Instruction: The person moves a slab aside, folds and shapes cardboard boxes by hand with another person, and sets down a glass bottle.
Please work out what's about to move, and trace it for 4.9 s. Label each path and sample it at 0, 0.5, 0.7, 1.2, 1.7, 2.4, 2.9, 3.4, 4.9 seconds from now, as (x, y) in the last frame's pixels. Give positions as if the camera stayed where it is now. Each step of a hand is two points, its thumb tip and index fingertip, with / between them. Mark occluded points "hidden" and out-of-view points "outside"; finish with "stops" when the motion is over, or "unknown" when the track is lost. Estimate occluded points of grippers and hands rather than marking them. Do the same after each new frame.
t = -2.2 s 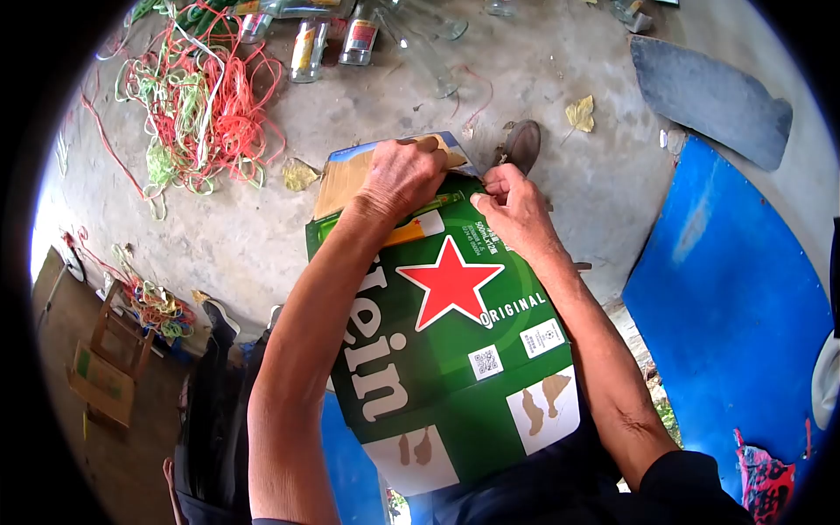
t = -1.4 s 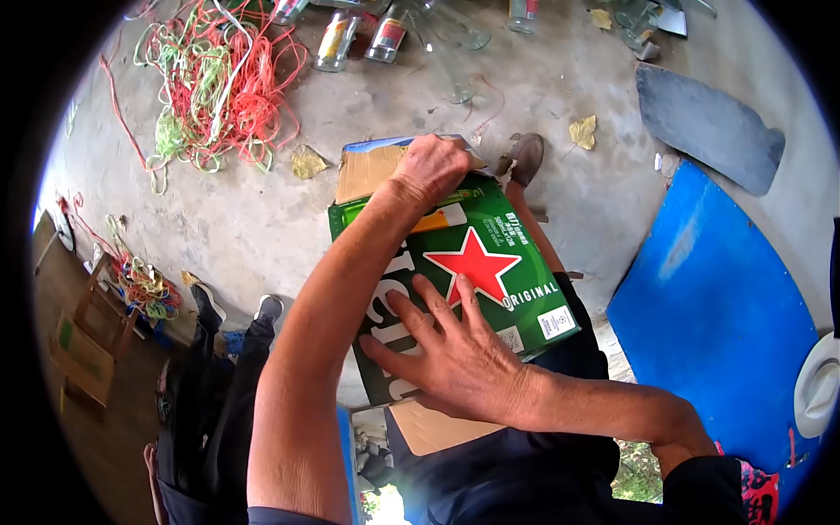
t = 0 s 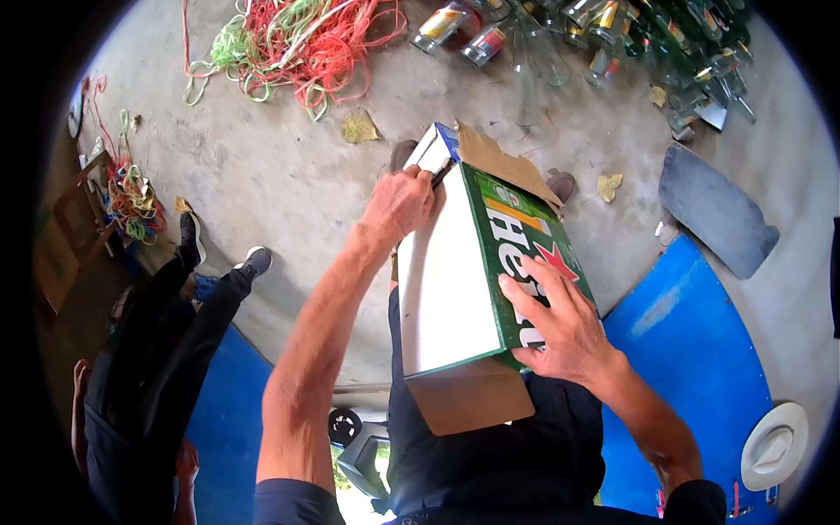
green Heineken cardboard box: (486, 278) (484, 277) (486, 283) (488, 282) (492, 286) (502, 291) (510, 288) stops
blue and white cardboard box: (466, 160) (469, 156) (460, 157) (449, 158) (459, 155) (475, 156) (478, 157) (478, 155) (489, 155)
left hand: (427, 189)/(421, 185) (428, 193)/(420, 190) (433, 194)/(425, 193) (438, 190)/(439, 179) (468, 193)/(481, 174) (489, 202)/(489, 180) (491, 201)/(491, 182) (479, 203)/(492, 182) (477, 213)/(497, 189)
right hand: (517, 342)/(504, 280) (505, 351)/(494, 236) (489, 218)/(497, 192) (506, 181)/(502, 169) (505, 186)/(492, 170) (508, 191)/(507, 176) (508, 185)/(495, 163) (510, 184)/(490, 167) (511, 185)/(502, 170)

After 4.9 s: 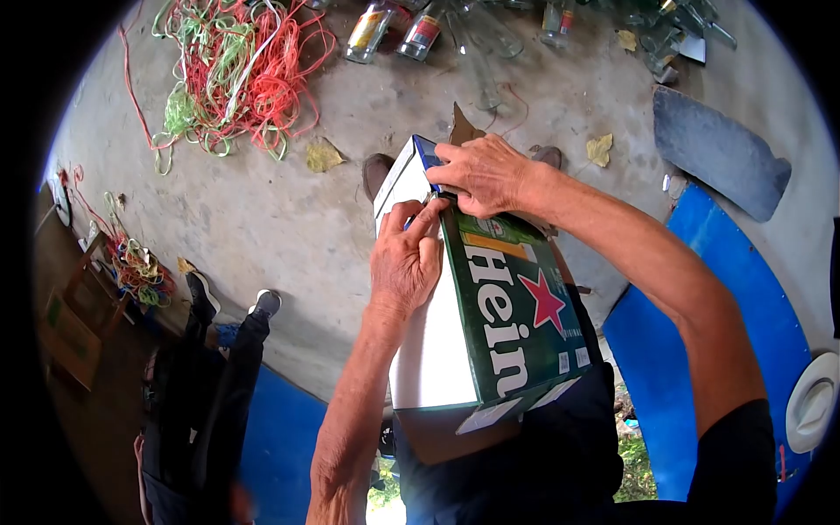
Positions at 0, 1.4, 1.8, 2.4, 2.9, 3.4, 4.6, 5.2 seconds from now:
green Heineken cardboard box: (483, 312) (452, 306) (450, 306) (446, 310) (447, 311) (451, 307) (454, 307) (456, 302)
blue and white cardboard box: (427, 165) (408, 183) (410, 183) (419, 181) (416, 180) (411, 174) stops
left hand: (425, 236)/(442, 203) (402, 224)/(401, 204) (403, 222)/(412, 191) (414, 211)/(428, 177) (414, 212)/(430, 181) (415, 209)/(427, 184) (434, 198)/(440, 183) (440, 194)/(440, 186)
right hand: (463, 190)/(447, 177) (442, 233)/(459, 185) (444, 240)/(458, 189) (445, 240)/(462, 190) (447, 244)/(461, 192) (447, 241)/(462, 190) stops

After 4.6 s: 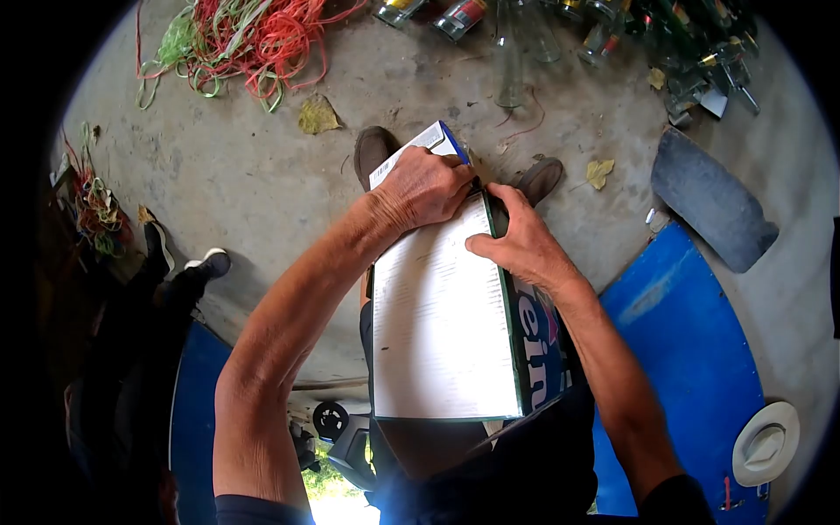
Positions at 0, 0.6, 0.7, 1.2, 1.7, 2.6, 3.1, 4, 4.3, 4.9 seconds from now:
green Heineken cardboard box: (462, 312) (467, 308) (465, 308) (471, 308) (480, 313) (492, 322) (505, 314) (535, 346) (542, 337) (541, 329)
blue and white cardboard box: (433, 152) (435, 149) (434, 151) (427, 200) (433, 181) (441, 186) (449, 179) (472, 174) stops
left hand: (459, 188)/(467, 174) (466, 185)/(468, 177) (466, 186)/(467, 179) (479, 158)/(481, 148) (527, 426)/(500, 327) (522, 407)/(488, 338) (534, 368)/(510, 305) (527, 341)/(515, 292) (537, 325)/(531, 270) (523, 343)/(520, 290)
right hand: (474, 239)/(494, 187) (476, 235)/(493, 188) (476, 238)/(493, 190) (471, 241)/(495, 189) (477, 216)/(498, 183) (493, 205)/(489, 187) (506, 187)/(505, 178) (544, 354)/(569, 282) (559, 333)/(576, 267) (669, 198)/(638, 196)

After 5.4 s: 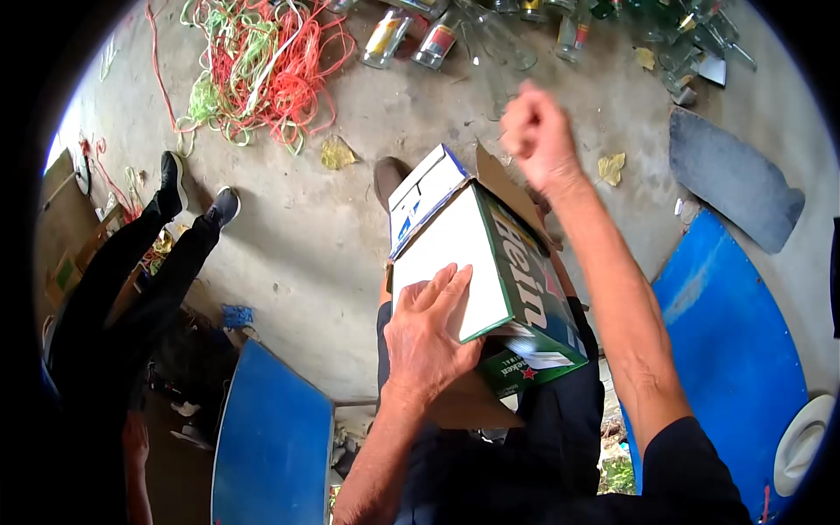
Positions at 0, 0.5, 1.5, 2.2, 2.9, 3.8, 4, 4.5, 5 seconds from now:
green Heineken cardboard box: (480, 289) (473, 296) (484, 301) (480, 302) (478, 302) (480, 341) (481, 355) (507, 401) (428, 477)
blue and white cardboard box: (444, 184) (437, 191) (451, 195) (449, 198) (451, 192) (451, 192) (451, 192) (457, 197) (507, 164)
left hand: (477, 325)/(467, 266) (477, 321)/(465, 264) (490, 295)/(480, 250) (463, 321)/(462, 272) (465, 313)/(458, 268) (442, 339)/(435, 316) (414, 380)/(420, 347) (433, 433)/(453, 405) (321, 517)/(296, 501)
right hand: (509, 99)/(517, 132) (490, 131)/(504, 159) (533, 309)/(547, 258) (490, 177)/(493, 203) (488, 219)/(484, 201) (543, 373)/(556, 309) (573, 363)/(574, 296) (527, 214)/(536, 205) (593, 168)/(602, 168)

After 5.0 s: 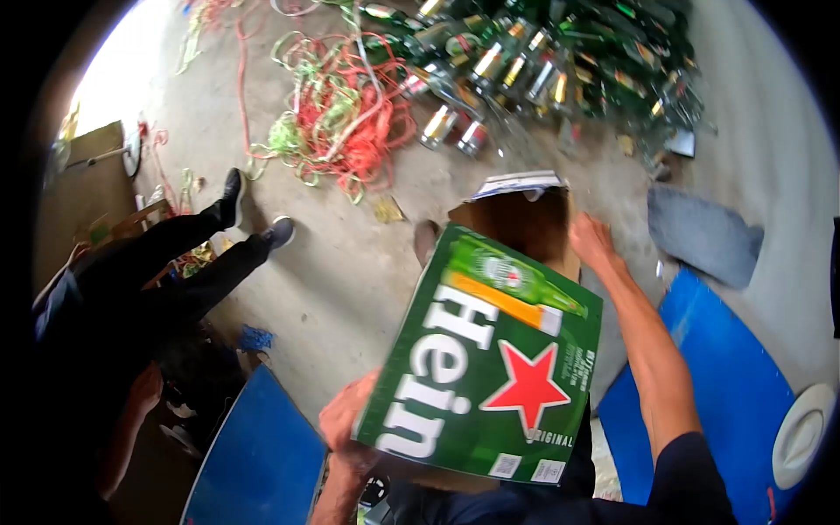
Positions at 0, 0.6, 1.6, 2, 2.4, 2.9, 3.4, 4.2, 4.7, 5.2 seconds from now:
green Heineken cardboard box: (479, 357) (330, 375) (336, 398) (365, 428) (370, 424) (361, 415) (348, 401) (365, 351) stops
blue and white cardboard box: (518, 220) (339, 148) (344, 194) (307, 240) (293, 255) (304, 237) stops
left hand: (392, 407)/(379, 387) (266, 434)/(273, 435) (308, 451)/(312, 451) (354, 479)/(361, 478) (356, 480)/(367, 477) (334, 467)/(344, 466) (318, 449)/(330, 453) (330, 411)/(336, 408) stops
right hand: (571, 225)/(577, 225) (399, 104)/(413, 107) (370, 172)/(377, 183) (304, 209)/(320, 208) (287, 246)/(299, 240) (312, 330)/(333, 326) (348, 329)/(363, 305) (383, 258)/(389, 255) (374, 266)/(379, 263) (390, 262)/(392, 261)

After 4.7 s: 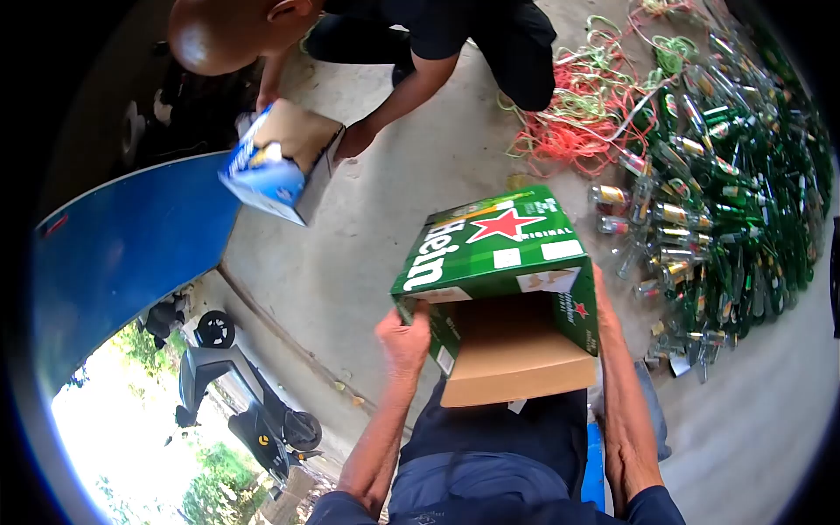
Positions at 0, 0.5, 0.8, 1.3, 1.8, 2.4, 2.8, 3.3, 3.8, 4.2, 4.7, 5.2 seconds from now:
green Heineken cardboard box: (501, 289) (508, 289) (521, 291) (541, 309) (522, 250) (501, 214) (499, 199) (495, 185) stops
left hand: (421, 302)/(420, 303) (425, 299)/(425, 301) (437, 300)/(437, 301) (456, 321)/(455, 323) (448, 256)/(446, 260) (433, 223)/(432, 222) (435, 212)/(432, 209) (429, 187)/(431, 192) (430, 191)/(430, 195) (435, 195)/(433, 206) (439, 195)/(436, 209) (440, 209)/(439, 214)
right hand: (576, 252)/(563, 246) (585, 263)/(571, 256) (595, 272)/(582, 264) (614, 277)/(602, 265) (596, 221)/(581, 214) (564, 170)/(552, 176) (559, 149)/(545, 161) (555, 130)/(542, 145) (579, 171)/(562, 174) (567, 165)/(559, 170) (557, 159)/(560, 170) (553, 149)/(557, 166)

